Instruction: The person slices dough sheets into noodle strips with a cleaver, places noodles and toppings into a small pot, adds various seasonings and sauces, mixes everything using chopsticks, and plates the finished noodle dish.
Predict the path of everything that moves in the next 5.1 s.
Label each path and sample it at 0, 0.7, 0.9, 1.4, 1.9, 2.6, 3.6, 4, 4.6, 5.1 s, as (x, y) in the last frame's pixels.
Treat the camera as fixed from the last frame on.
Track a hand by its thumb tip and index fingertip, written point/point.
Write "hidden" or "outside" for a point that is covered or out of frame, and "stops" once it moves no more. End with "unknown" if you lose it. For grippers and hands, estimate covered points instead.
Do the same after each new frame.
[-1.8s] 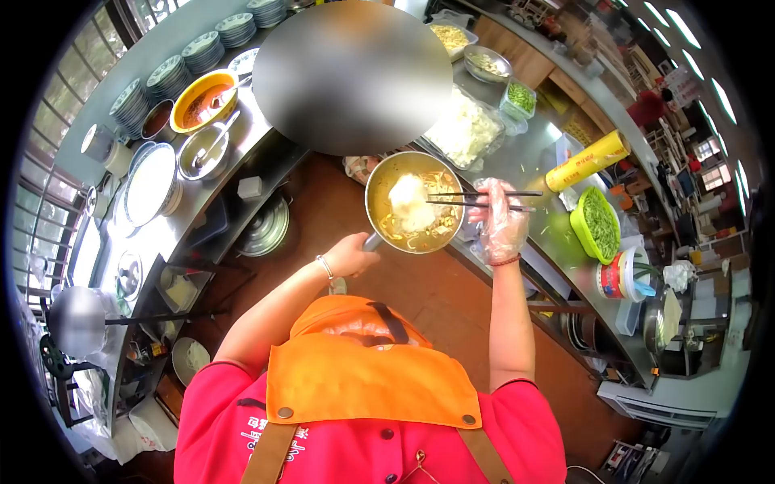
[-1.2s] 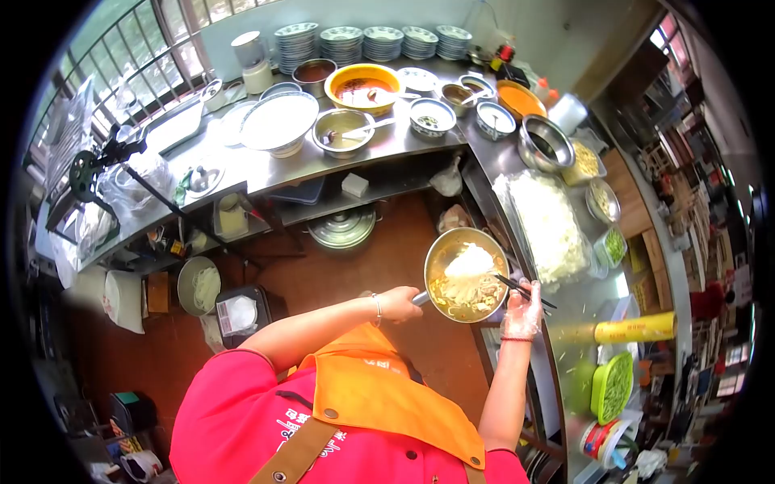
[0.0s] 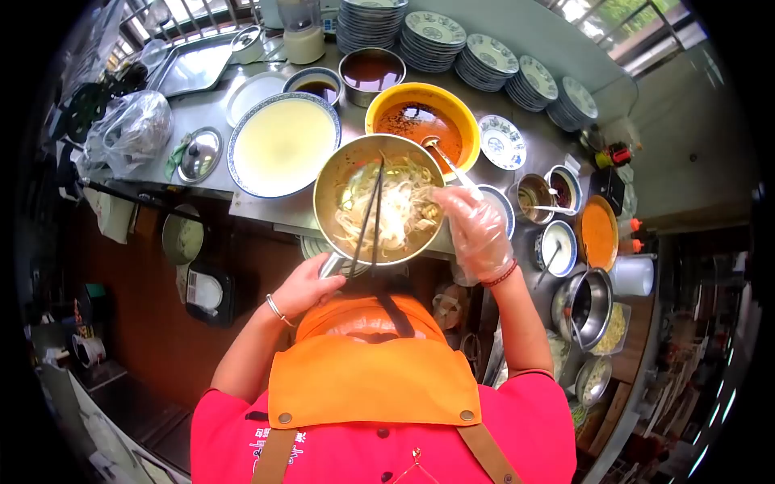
steel saucepan with handle: (379, 201) (280, 275) (289, 283) (301, 274) (314, 262) (312, 264) (352, 173) (362, 124) (338, 136) (328, 140)
small steel ladle: hidden (357, 190) (363, 181) (376, 186) (352, 195) (384, 193) (401, 65) (407, 34) (355, 61) (364, 33)
noodles with toppings: (385, 206) (287, 269) (295, 277) (306, 271) (320, 258) (316, 262) (357, 171) (367, 126) (342, 134) (333, 138)
left hand: (344, 280)/(341, 273) (328, 343)/(324, 343) (332, 346)/(326, 350) (333, 339)/(328, 341) (340, 329)/(335, 332) (342, 329)/(335, 332) (381, 243)/(375, 247) (386, 184)/(380, 190) (373, 196)/(367, 203) (363, 198)/(359, 203)
right hand: (453, 211)/(439, 195) (396, 215)/(381, 209) (389, 191)/(380, 185) (424, 175)/(414, 175) (416, 231)/(399, 218) (441, 183)/(428, 182) (423, 68)/(416, 66) (446, 50)/(433, 50) (357, 79)/(350, 75) (393, 54)/(379, 56)

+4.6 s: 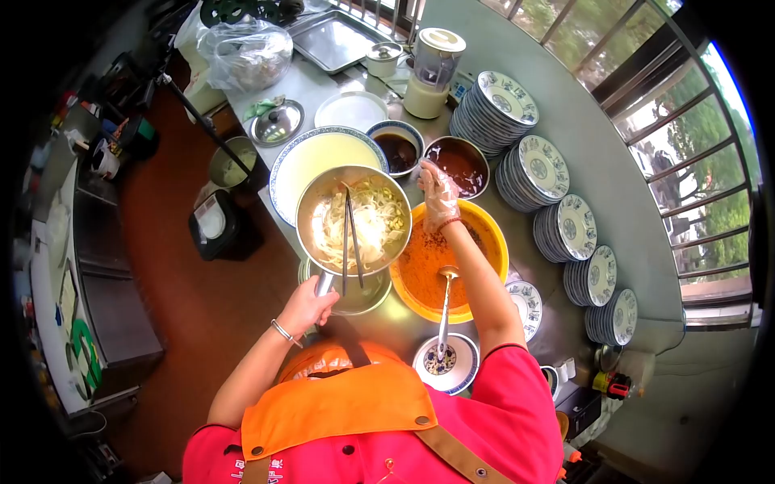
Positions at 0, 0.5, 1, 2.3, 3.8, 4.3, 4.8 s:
steel saucepan with handle: (354, 221) (344, 219) (352, 222) (318, 274) (334, 287) (333, 288) (339, 287)
small steel ladle: (415, 165) (420, 156) (455, 179) (482, 192) stops
long-handled steel ladle: (446, 302) (446, 302) (446, 302) (465, 249) (451, 258) (419, 295) (429, 282)
noodles with toppings: (358, 223) (349, 220) (358, 222) (323, 278) (340, 290) stops
left hand: (338, 295)/(330, 295) (332, 289)/(326, 289) (336, 295)/(329, 294) (291, 338)/(286, 335) (293, 343)/(288, 339) stops
right hand: (426, 173)/(424, 163) (463, 179)/(453, 169) (463, 207)/(459, 194) (447, 281)/(452, 269) (439, 286)/(445, 276) (405, 340)/(414, 323) (421, 323)/(424, 305)

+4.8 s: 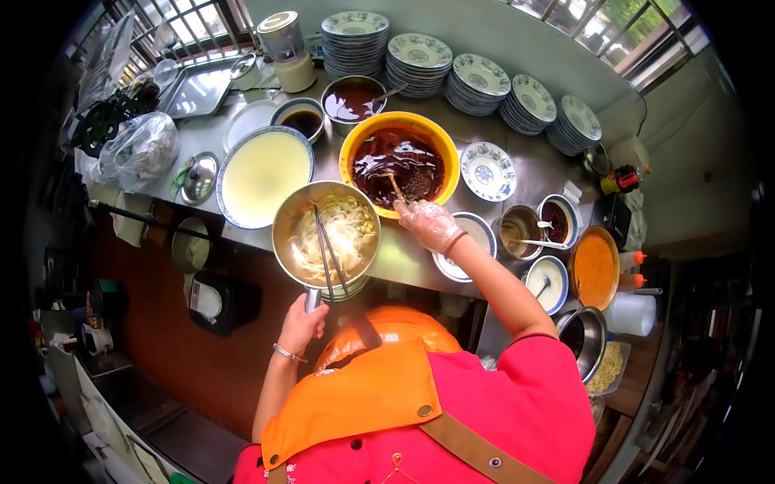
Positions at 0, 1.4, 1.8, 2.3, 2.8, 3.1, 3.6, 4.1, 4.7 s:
steel saucepan with handle: (326, 235) (325, 231) (329, 229) (338, 211) (333, 212) (323, 204) (366, 173) (360, 195) (339, 246)
pair of black chopsticks: (328, 249) (328, 249) (328, 249) (328, 249) (328, 249) (328, 249) (376, 169) (421, 163) (353, 276)
long-handled steel ladle: (396, 188) (427, 192) (415, 184) (365, 194) (412, 172) (415, 187) hidden hidden (414, 197)
noodles with toppings: (332, 237) (330, 233) (334, 230) (342, 216) (339, 213) (331, 205) (371, 172) (362, 201) (337, 254)
left hand: (326, 306)/(321, 307) (326, 302)/(321, 302) (328, 297)/(323, 298) (340, 279)/(334, 279) (337, 282)/(331, 281) (333, 273)/(329, 274) (371, 249)/(363, 249) (368, 270)/(360, 270) (334, 317)/(328, 316)
right hand: (413, 220)/(404, 204) (449, 186)/(440, 187) (460, 186)/(449, 184) (416, 264)/(400, 246) (465, 192)/(450, 185) (435, 204)/(436, 189) (394, 224)/(376, 214) (402, 170)/(394, 166) (379, 230)/(372, 232)

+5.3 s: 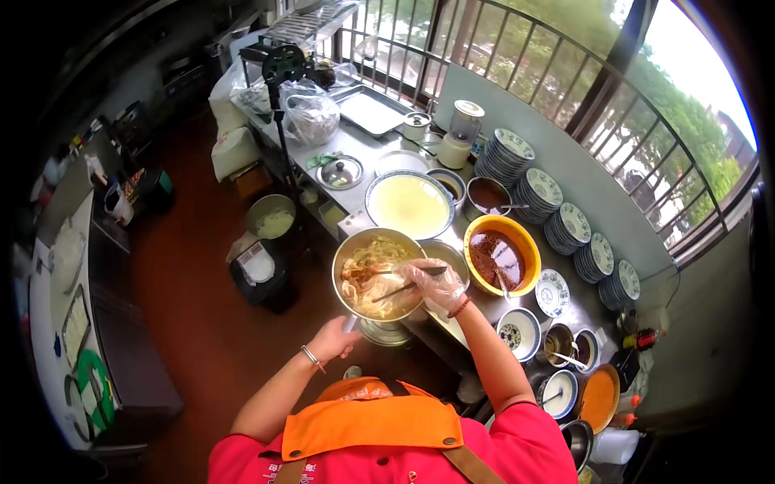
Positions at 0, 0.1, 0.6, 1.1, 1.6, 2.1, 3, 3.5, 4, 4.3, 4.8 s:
steel saucepan with handle: (380, 275) (364, 281) (314, 308) (267, 319) (253, 323) (268, 325) (263, 324) (262, 325) (265, 316) (261, 313) (259, 316)
pair of black chopsticks: (409, 280) (406, 266) (347, 295) (295, 302) (309, 282) (291, 295) (281, 279) (271, 306) (303, 279) (288, 273) (279, 275)
noodles with toppings: (377, 277) (362, 284) (313, 311) (268, 322) (254, 328) (267, 331) (262, 327) (263, 333) (262, 323) stops
left hand: (361, 335)/(355, 334) (353, 344)/(347, 343) (321, 366)/(314, 367) (277, 371)/(272, 374) (270, 372)/(267, 373) (279, 375)/(276, 376) (274, 376)/(268, 379) (274, 379)/(269, 380) (277, 371)/(272, 370) (273, 368)/(267, 369) (269, 371)/(264, 370)
right hand: (415, 267)/(408, 266) (405, 258)/(399, 260) (345, 281)/(341, 283) (287, 296)/(287, 298) (298, 269)/(298, 279) (276, 288)/(277, 297) (267, 287)/(272, 290) (259, 292)/(262, 302) (299, 264)/(292, 277) (270, 279)/(271, 286) (263, 275)/(264, 283)

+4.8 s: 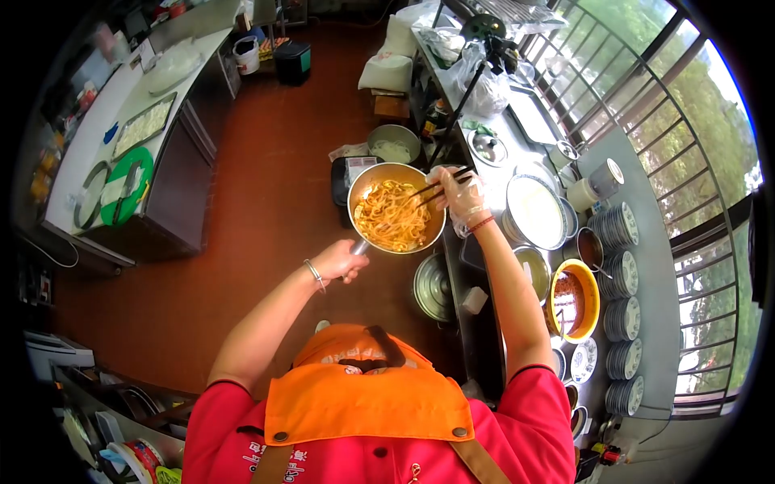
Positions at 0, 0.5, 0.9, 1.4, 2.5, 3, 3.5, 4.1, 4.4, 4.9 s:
steel saucepan with handle: (397, 208) (395, 208) (395, 214) (401, 225) (398, 225) (407, 235) (410, 240) (402, 223) (413, 231) (419, 226)
pair of black chopsticks: (441, 186) (421, 200) (442, 195) (449, 214) (461, 207) (439, 222) (457, 210) (473, 224) (456, 240) (465, 223)
noodles with toppings: (392, 215) (392, 215) (390, 224) (394, 228) (397, 230) (400, 238) (407, 246) (398, 233) (404, 240) (414, 231)
left hand: (369, 261)/(361, 258) (367, 262)/(360, 261) (366, 267)/(357, 265) (373, 276)/(365, 274) (369, 275)/(363, 273) (375, 283)/(369, 282) (375, 288)/(370, 285) (375, 277)/(368, 274) (381, 280)/(373, 276) (388, 276)/(380, 274)
right hand: (435, 176)/(428, 183) (422, 183)/(415, 193) (447, 181)/(437, 192) (454, 202)/(441, 207) (464, 193)/(454, 207) (444, 211)/(432, 216) (449, 200)/(441, 209) (480, 205)/(465, 214) (473, 223)/(460, 229) (454, 212)/(444, 216)

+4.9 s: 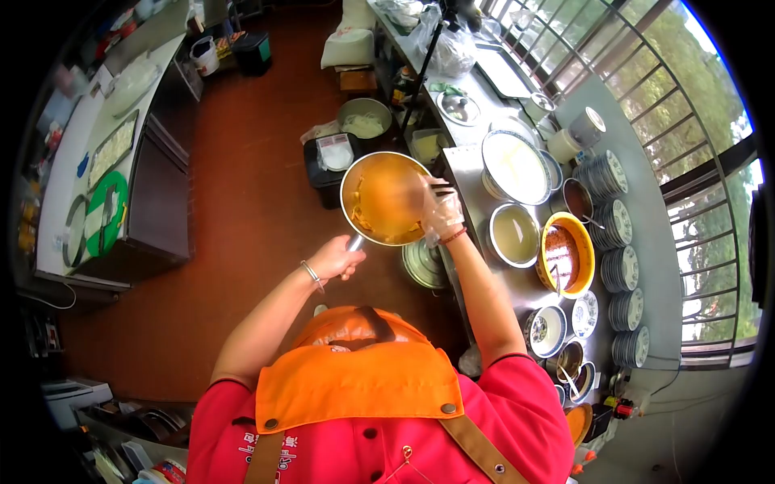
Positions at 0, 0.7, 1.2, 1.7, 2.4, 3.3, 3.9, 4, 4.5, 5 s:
steel saucepan with handle: (389, 198) (463, 219) (541, 253) (565, 288) (604, 303) (606, 310) (613, 305) stops
pair of black chopsticks: (436, 189) (496, 238) (582, 283) (565, 322) (608, 339) (598, 339) (596, 334) (597, 332) (615, 319) (620, 320)
noodles with toppings: (386, 203) (463, 220) (550, 261) (570, 285) (610, 306) (612, 318) stops
left hand: (364, 254)/(357, 254) (424, 268)/(417, 263) (504, 284)/(498, 278) (526, 293)/(521, 286) (578, 310)/(574, 303) (583, 306)/(587, 298) (588, 301)/(593, 293) stops
right hand: (422, 178)/(413, 184) (505, 226)/(494, 225) (592, 276)/(582, 271) (576, 320)/(571, 313) (615, 343)/(611, 337) (605, 336)/(599, 331) (602, 330)/(597, 328) (602, 329)/(598, 327) (620, 319)/(618, 317) (623, 319)/(620, 320)

